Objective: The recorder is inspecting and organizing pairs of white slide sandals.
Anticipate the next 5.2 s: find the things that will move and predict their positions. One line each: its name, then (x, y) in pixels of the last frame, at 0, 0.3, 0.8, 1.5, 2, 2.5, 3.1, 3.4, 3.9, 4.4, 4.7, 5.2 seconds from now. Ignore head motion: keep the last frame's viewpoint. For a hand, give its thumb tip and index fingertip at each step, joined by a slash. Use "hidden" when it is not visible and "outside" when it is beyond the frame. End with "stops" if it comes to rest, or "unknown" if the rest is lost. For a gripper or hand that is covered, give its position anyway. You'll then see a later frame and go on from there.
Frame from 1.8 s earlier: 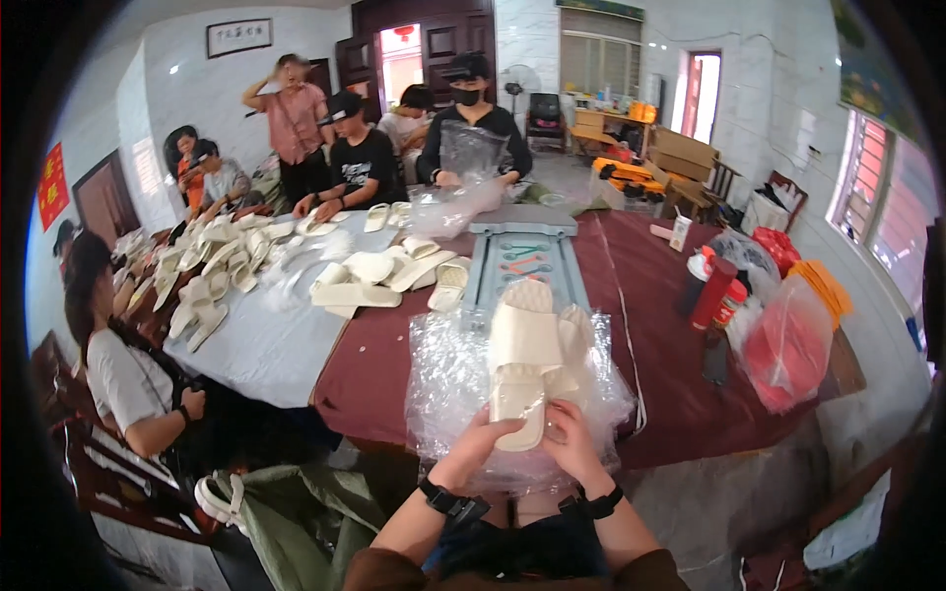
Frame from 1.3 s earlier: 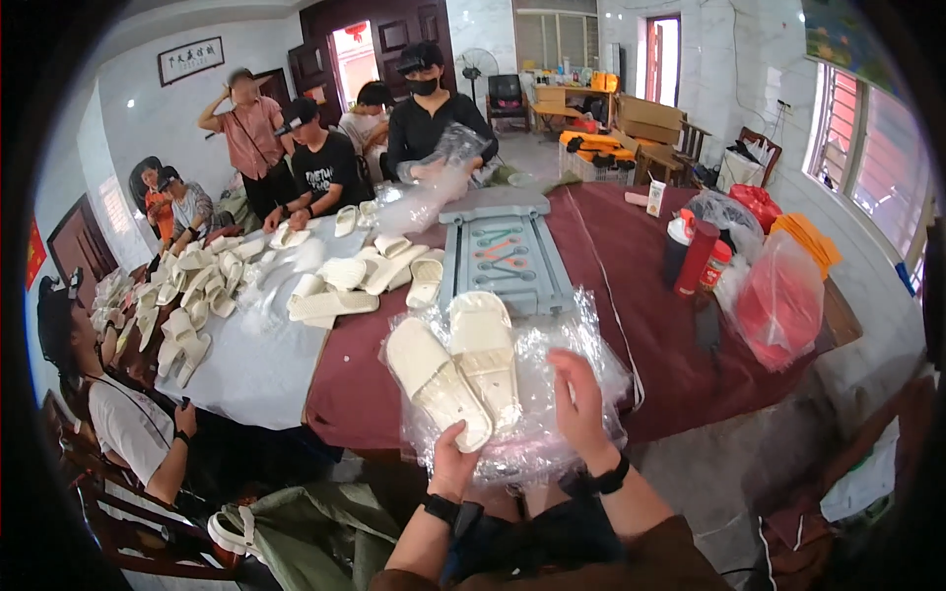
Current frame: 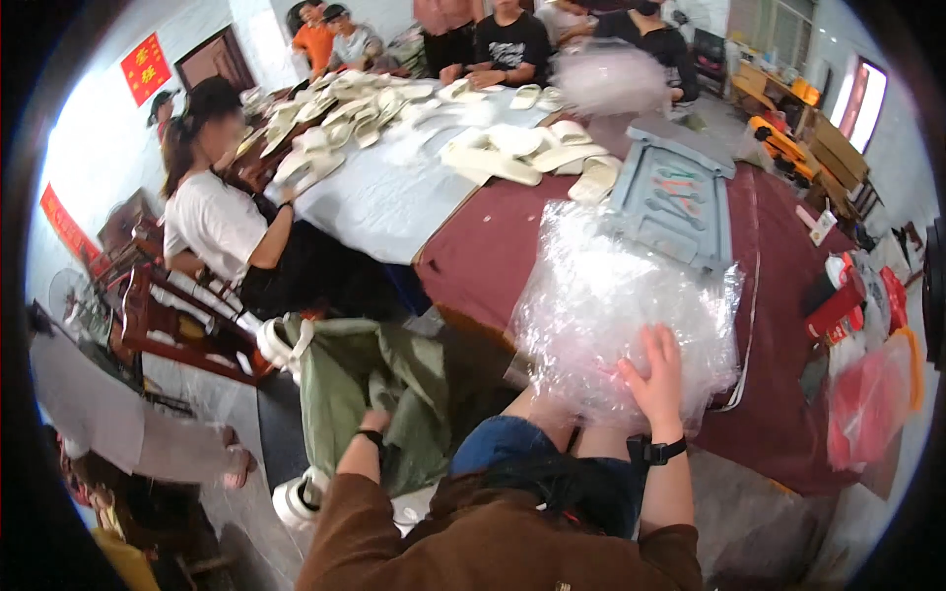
pair of white slide sandals: (581, 165) (581, 165) (581, 165) (578, 172) (564, 112) (658, 208) (664, 302) (658, 320) (666, 302) (654, 295) (664, 287) (697, 365)
left hand: (385, 419)/(382, 423) (407, 419)/(400, 416) (466, 262)/(454, 246) (537, 183)/(540, 167) (513, 108)/(501, 104) (583, 114)/(580, 107) (656, 188)/(645, 196) (632, 240)/(617, 215) (615, 360)/(623, 309) (615, 366)/(609, 299) (597, 381)/(606, 323) (610, 380)/(632, 337)
right hand: (622, 366)/(645, 330) (619, 366)/(643, 332) (617, 367)/(642, 333) (613, 377)/(639, 344) (615, 370)/(639, 340) (620, 365)/(647, 330) (688, 337)/(673, 321) (697, 336)/(675, 324) (719, 268)/(715, 259) (641, 298)/(660, 295) (666, 282)/(671, 297) (696, 370)/(689, 362)

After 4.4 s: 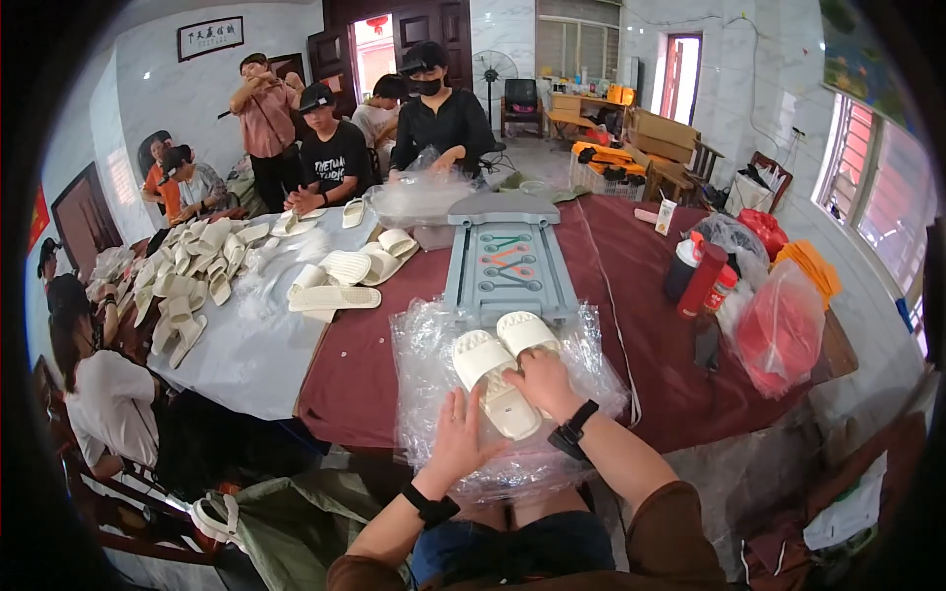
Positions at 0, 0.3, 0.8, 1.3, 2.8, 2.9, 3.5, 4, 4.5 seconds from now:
pair of white slide sandals: (510, 372) (515, 364) (556, 432) (549, 509) (506, 391) stops
left hand: (508, 442)/(475, 389) (498, 461)/(481, 411) (507, 458)/(509, 414) (491, 455)/(502, 413) (493, 491)/(495, 430) (459, 483)/(451, 428) (432, 484)/(426, 443) (440, 466)/(452, 452) (441, 419)/(442, 436)
right hand: (506, 374)/(524, 362) (522, 351)/(533, 361) (576, 419)/(567, 415) (565, 498)/(554, 482) (492, 440)/(497, 402) (518, 526)/(503, 496) (575, 427)/(575, 410) (588, 453)/(580, 447) (592, 407)/(601, 411)

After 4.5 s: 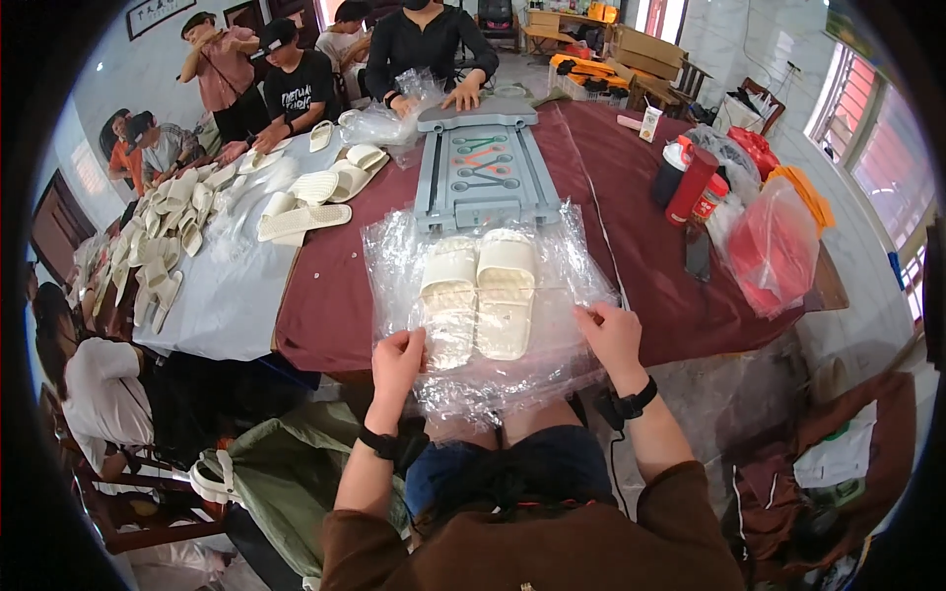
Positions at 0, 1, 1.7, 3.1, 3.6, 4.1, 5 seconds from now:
pair of white slide sandals: (477, 295) (469, 300) (486, 291) (429, 286) (347, 283) (258, 445) (342, 477)
clear plastic bag: (491, 307) (480, 303) (482, 294) (438, 294) (355, 288) (268, 453) (349, 483)
left hand: (419, 331)/(422, 350) (432, 334)/(404, 322) (461, 311)/(442, 304) (422, 323)/(433, 314) (351, 336)/(365, 317) (253, 469)/(248, 456) (359, 493)/(350, 492)
right hand: (579, 310)/(589, 315) (514, 340)/(516, 308) (514, 338)/(520, 303) (524, 310)/(542, 276) (506, 339)/(539, 286) (498, 345)/(531, 290) (510, 343)/(537, 296)

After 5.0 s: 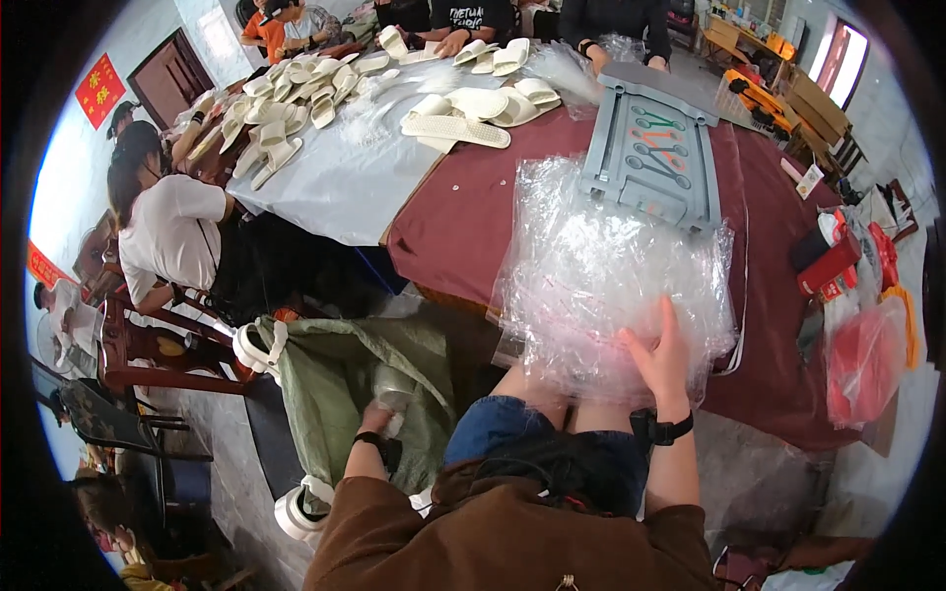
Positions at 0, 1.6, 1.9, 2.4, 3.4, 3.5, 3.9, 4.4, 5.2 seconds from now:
pair of white slide sandals: (451, 127) (458, 112) (417, 74) (642, 141) (664, 275) (661, 275) (652, 265) (597, 260) (647, 270)
left hand: (396, 409)/(387, 404) (422, 135)/(427, 132) (386, 77)/(398, 78) (495, 62)/(514, 62) (671, 335)/(663, 292) (658, 337)/(652, 293) (601, 284)/(611, 269) (482, 251)/(553, 253) (577, 271)/(585, 268)
right hand: (625, 335)/(667, 301) (615, 353)/(663, 312) (618, 346)/(660, 308) (615, 338)/(658, 299) (671, 314)/(670, 291) (656, 320)/(669, 293) (664, 325)/(686, 289) (601, 313)/(625, 295) (677, 300)/(674, 292)

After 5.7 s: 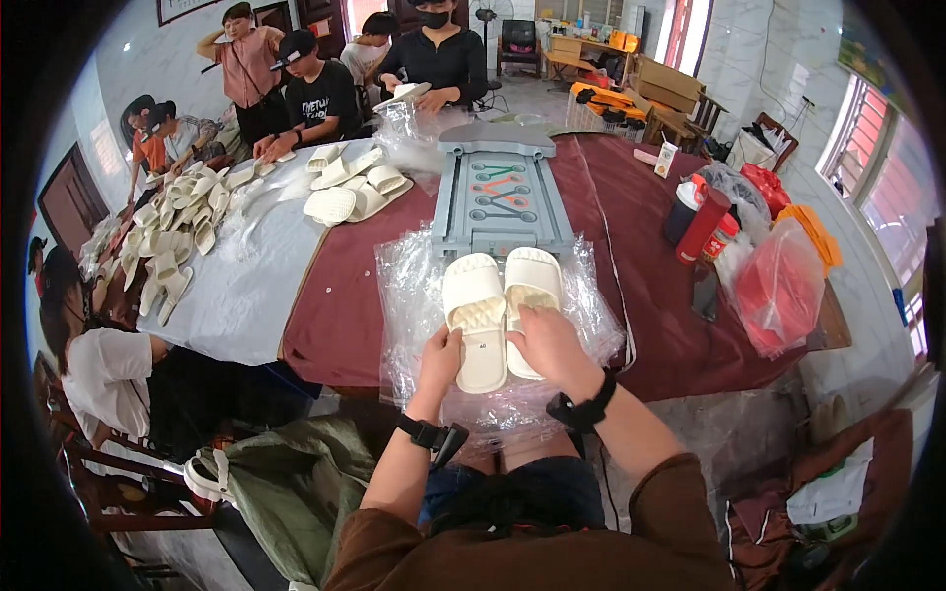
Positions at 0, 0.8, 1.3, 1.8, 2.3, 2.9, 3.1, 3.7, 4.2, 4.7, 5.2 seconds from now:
pair of white slide sandals: (503, 316) (592, 314) (611, 344) (606, 365) (508, 431) (533, 380) (516, 361) (486, 327) (481, 317) stops
clear plastic bag: hidden (484, 339) (484, 339) (488, 339) (500, 322) (507, 338) (510, 339) (494, 353) (482, 347) (490, 338) (493, 340)
left hand: (458, 330)/(461, 327) (495, 380)/(495, 335) (512, 336)/(514, 288) (480, 372)/(491, 353) (484, 343)/(497, 323) (525, 369)/(545, 340) (529, 388)/(551, 355) (531, 464)/(564, 425) (472, 459)/(446, 370) (444, 375)/(429, 356) (417, 367)/(420, 373)
right hand: (508, 334)/(525, 313) (598, 304)/(585, 298) (622, 332)/(610, 321) (615, 355)/(603, 347) (528, 422)/(521, 400) (538, 366)/(549, 366) (518, 357)/(524, 350) (493, 305)/(505, 309) (475, 397)/(472, 357) (568, 288)/(566, 306) (569, 309)/(573, 313)

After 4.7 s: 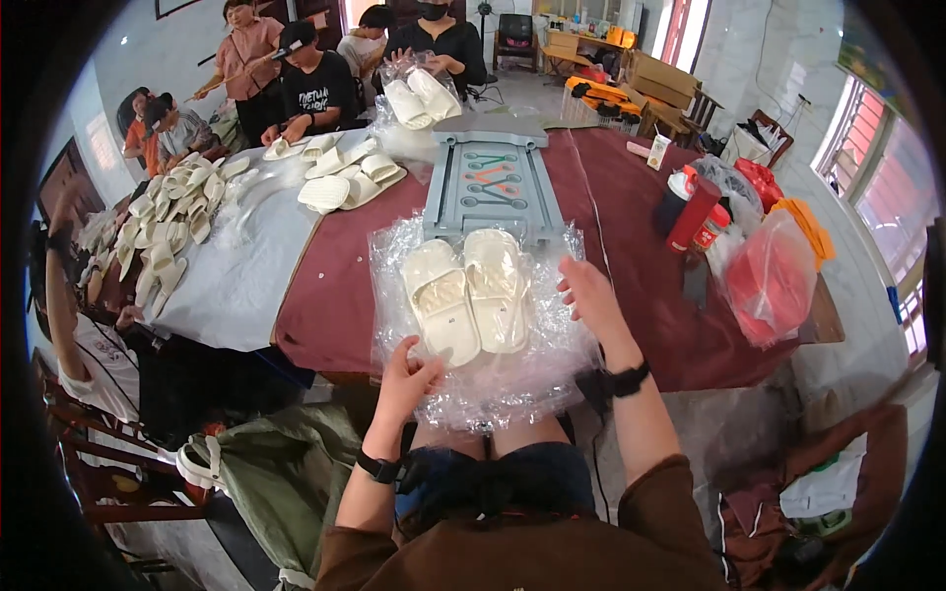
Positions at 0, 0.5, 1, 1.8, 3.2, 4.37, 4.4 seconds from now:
clear plastic bag: (480, 322) (483, 324) (483, 327) (483, 304) (478, 292) (458, 304) (457, 301)
left hand: (434, 358)/(420, 340) (407, 350)/(410, 356) (414, 372)/(413, 372) (395, 295)/(394, 297) (466, 329)/(454, 308) (435, 341)/(442, 330) (431, 342)/(439, 330)
right hand: (557, 272)/(555, 289) (559, 294)/(563, 298) (573, 354)/(566, 340) (582, 277)/(584, 278) (503, 357)/(510, 327) (542, 316)/(545, 291) (539, 316)/(541, 291)

